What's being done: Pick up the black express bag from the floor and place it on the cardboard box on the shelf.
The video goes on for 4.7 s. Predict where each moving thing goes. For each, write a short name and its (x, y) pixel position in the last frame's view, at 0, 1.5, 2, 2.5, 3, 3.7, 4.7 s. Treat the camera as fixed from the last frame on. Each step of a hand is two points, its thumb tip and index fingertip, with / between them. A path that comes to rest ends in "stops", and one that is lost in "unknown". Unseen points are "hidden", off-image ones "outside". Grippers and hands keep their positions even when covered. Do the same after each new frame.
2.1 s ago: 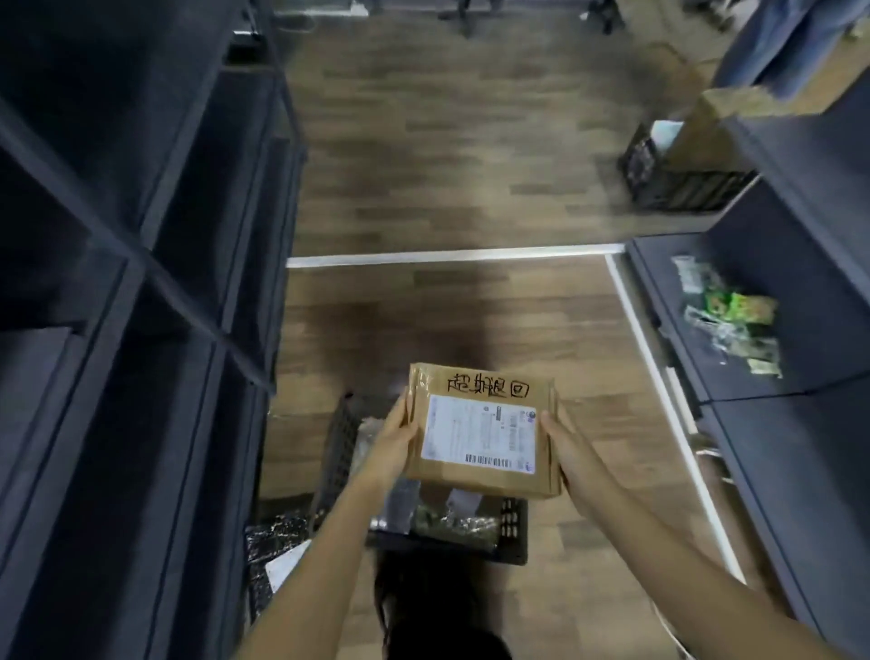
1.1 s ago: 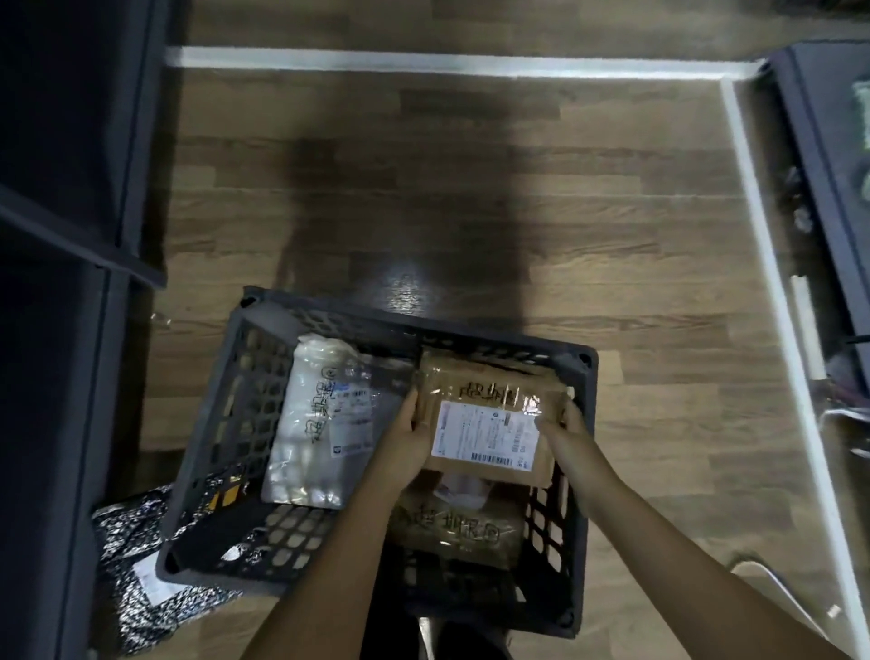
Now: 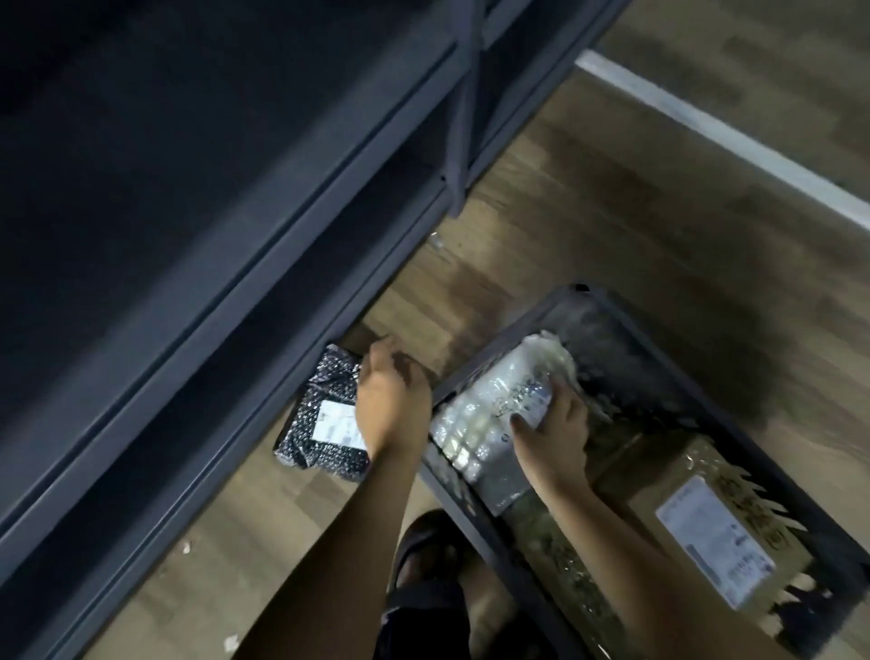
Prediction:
black bubble mailer: (330, 415) (275, 412) (43, 337) hidden hidden hidden hidden
left hand: (404, 364)/(394, 337) (229, 429)/(219, 401) outside unknown
right hand: (514, 413)/(553, 374) (344, 362)/(374, 313) (315, 360)/(404, 110) unknown

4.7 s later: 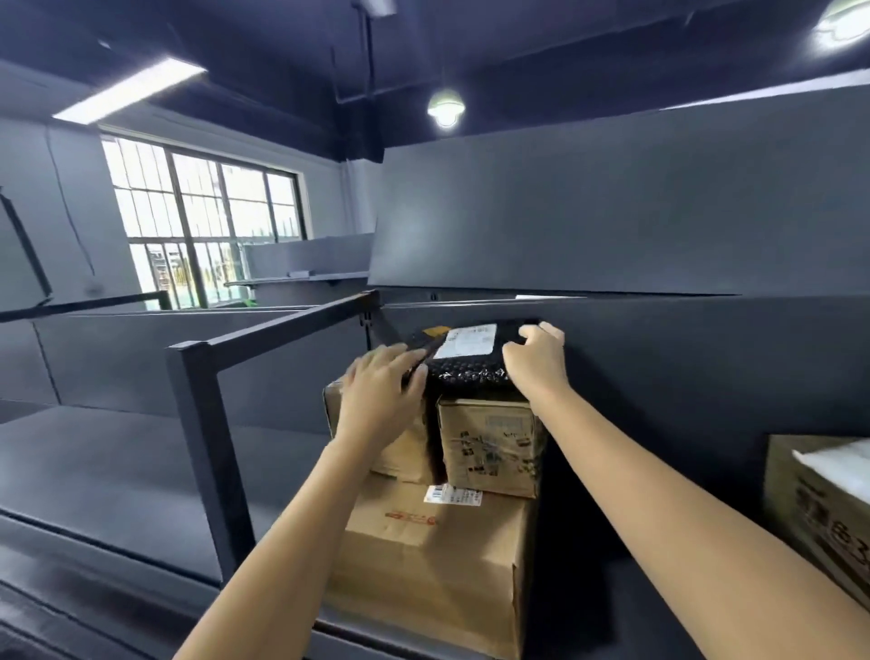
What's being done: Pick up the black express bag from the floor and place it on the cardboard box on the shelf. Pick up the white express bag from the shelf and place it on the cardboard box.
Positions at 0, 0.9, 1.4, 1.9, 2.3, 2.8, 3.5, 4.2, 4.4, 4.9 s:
white mailer with black lettering: outside outside outside outside outside outside (727, 390) (706, 509) (584, 491) (396, 488)
left hand: (422, 365)/(421, 346) (521, 349)/(514, 324) (858, 459)/(843, 422) outside (832, 480)/(829, 452) (830, 512)/(827, 500) (685, 414)/(701, 398) (645, 489)/(642, 464) (545, 454)/(543, 429) (373, 443)/(354, 431)
right hand: (516, 349)/(508, 343) (588, 376)/(603, 352) outside outside outside outside (775, 424)/(767, 402) (713, 457)/(696, 434) (622, 480)/(608, 451) (428, 481)/(430, 440)

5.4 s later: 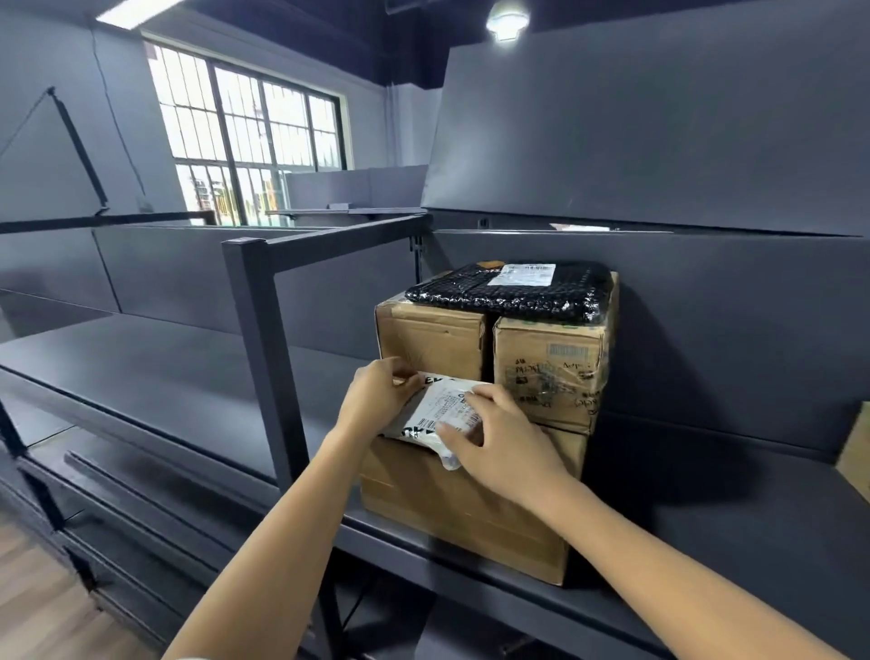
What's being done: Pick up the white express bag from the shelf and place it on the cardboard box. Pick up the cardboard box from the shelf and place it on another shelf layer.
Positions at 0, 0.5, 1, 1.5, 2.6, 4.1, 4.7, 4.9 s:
left hand: (420, 374)/(415, 376) (408, 371)/(412, 377) (415, 336)/(416, 326) (869, 360)/(862, 325) outside (831, 304)/(845, 333) outside/(849, 403) (840, 347)/(771, 326)
right hand: (434, 422)/(459, 389) (427, 423)/(449, 384) (481, 404)/(476, 370) (816, 384)/(818, 332) outside outside outside outside

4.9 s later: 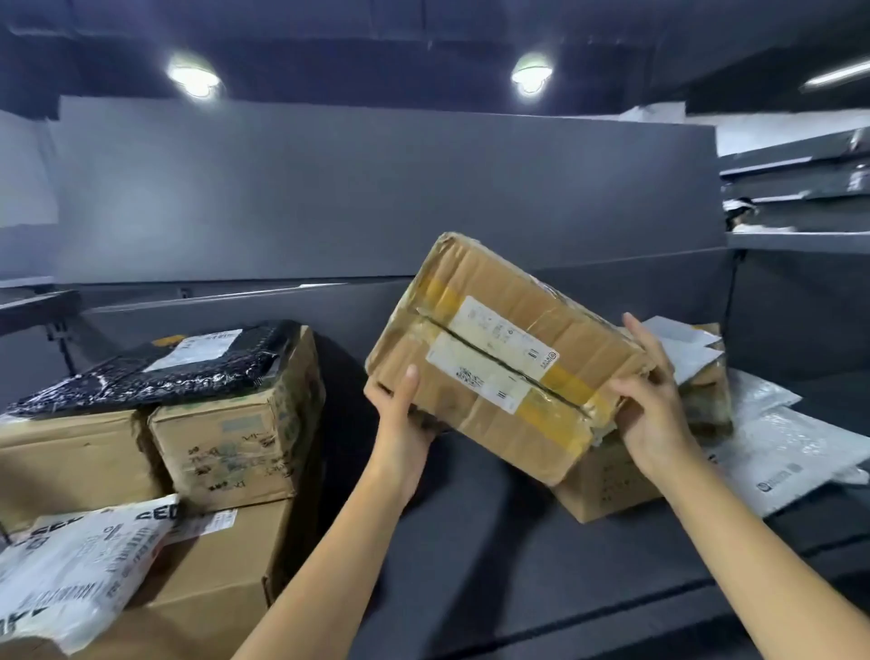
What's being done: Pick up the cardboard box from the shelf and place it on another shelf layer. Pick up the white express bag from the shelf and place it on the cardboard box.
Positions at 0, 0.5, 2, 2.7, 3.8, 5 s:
cardboard box with yellow tape: (506, 359) (470, 403) (390, 448) (397, 419) (320, 492) (320, 492)
large white padded mailer: (682, 358) (682, 358) (682, 358) (682, 358) (622, 359) (401, 409)
left hand: (422, 367)/(403, 354) (381, 417)/(387, 399) (422, 495)/(399, 479) (423, 480)/(400, 480) (437, 454)/(391, 429) (356, 391)/(356, 374)
right hand: (597, 377)/(615, 318) (556, 350)/(547, 343) (452, 441)/(444, 418) (449, 421)/(437, 415) (636, 386)/(635, 367) (475, 455)/(456, 416)

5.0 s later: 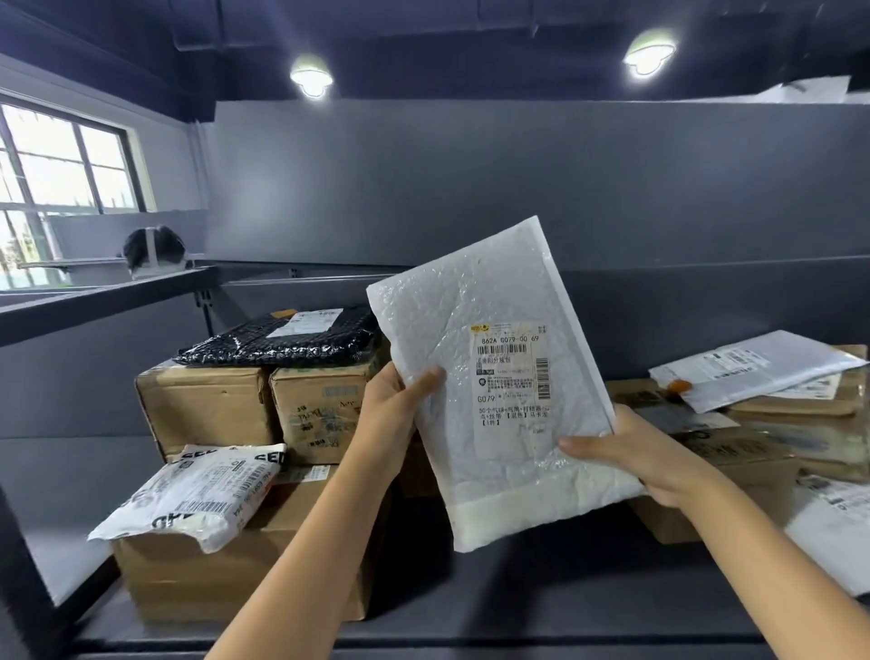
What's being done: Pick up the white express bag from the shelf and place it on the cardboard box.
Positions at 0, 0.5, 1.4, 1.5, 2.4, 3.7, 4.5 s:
large white padded mailer: (500, 388) (525, 433) (525, 451) (540, 465) (500, 405) (505, 395) (499, 397)
white mailer with orange tape: (750, 367) (750, 367) (750, 367) (750, 367) (750, 367) (743, 354) (727, 353)
left hand: (443, 374)/(444, 358) (446, 385)/(455, 381) (462, 422)/(474, 408) (479, 431)/(476, 424) (454, 419)/(420, 397) (521, 432)/(512, 395) (546, 423)/(531, 422)
right hand: (556, 449)/(537, 411) (552, 425)/(532, 404) (562, 450)/(552, 424) (580, 455)/(570, 436) (537, 419)/(564, 411) (692, 399)/(684, 383) (682, 381)/(680, 378)

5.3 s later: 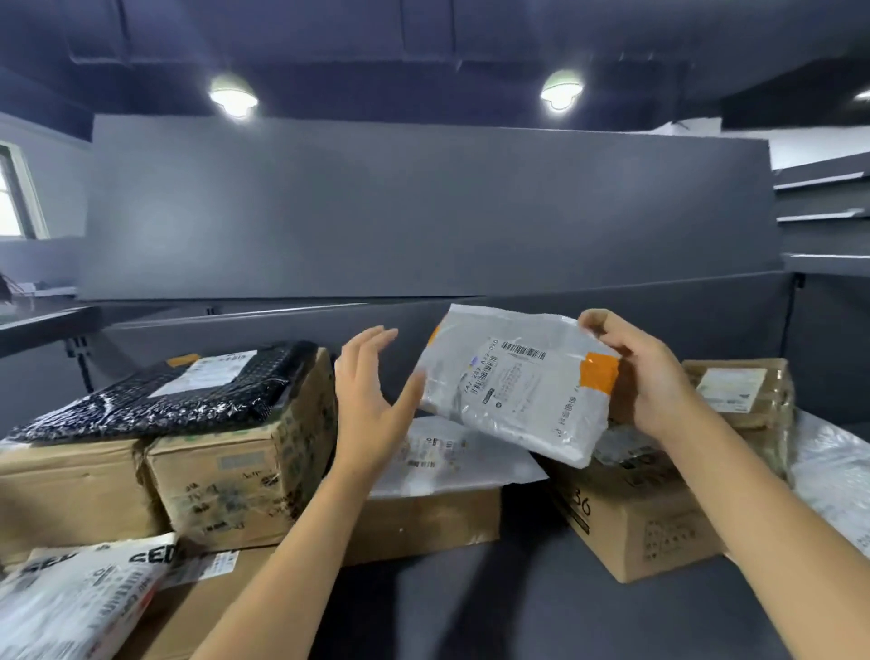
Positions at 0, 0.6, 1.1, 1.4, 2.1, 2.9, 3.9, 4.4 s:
white mailer with orange tape: (517, 381) (476, 357) (471, 376) (462, 380) (476, 442) (508, 472) (448, 445) (438, 436)
left hand: (423, 366)/(399, 330) (447, 373)/(447, 365) (424, 399)/(441, 386) (419, 406)/(434, 393) (398, 416)/(401, 404) (401, 465)/(401, 454) (401, 461)/(404, 438) (418, 449)/(408, 437)
right hand: (594, 344)/(586, 333) (576, 350)/(516, 360) (514, 409)/(495, 382) (507, 412)/(497, 391) (523, 443)/(510, 425) (572, 417)/(562, 411) (452, 478)/(441, 445) (697, 422)/(735, 403)

